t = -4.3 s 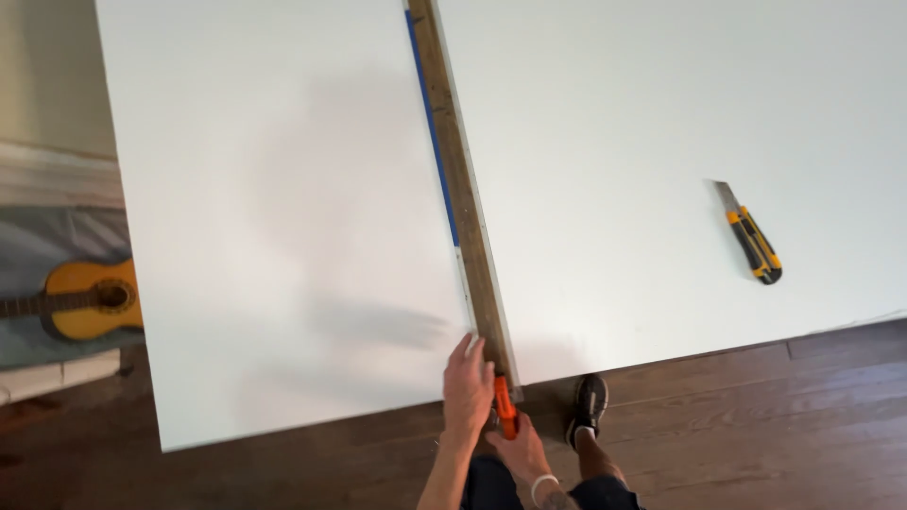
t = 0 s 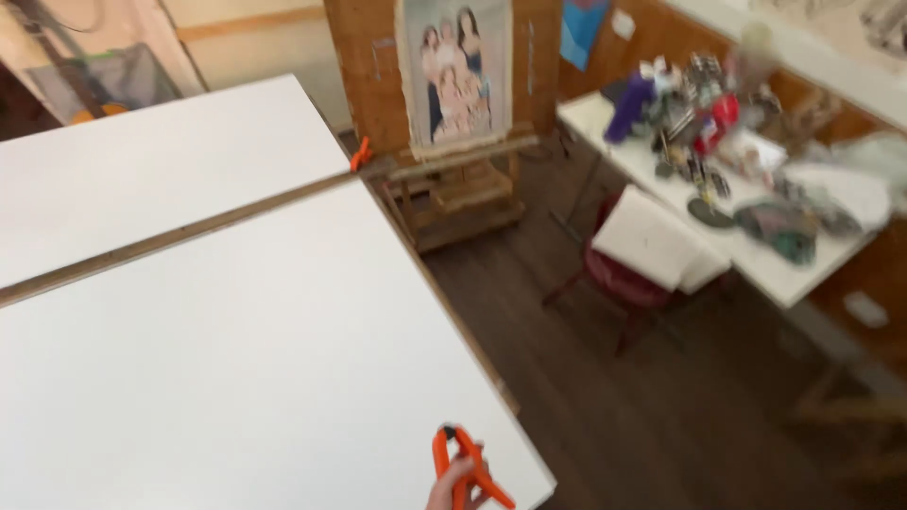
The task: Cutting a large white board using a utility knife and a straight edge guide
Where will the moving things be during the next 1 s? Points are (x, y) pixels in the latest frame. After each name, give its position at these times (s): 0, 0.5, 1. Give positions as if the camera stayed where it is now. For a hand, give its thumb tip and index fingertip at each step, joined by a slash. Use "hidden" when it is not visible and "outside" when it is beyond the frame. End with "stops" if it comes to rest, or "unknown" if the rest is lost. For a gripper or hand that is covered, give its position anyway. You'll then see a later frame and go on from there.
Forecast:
orange spring clamp: (461, 465) (502, 366) (489, 246)
left hand: (476, 467)/(483, 452) (514, 345)/(506, 345) (487, 241)/(491, 241)

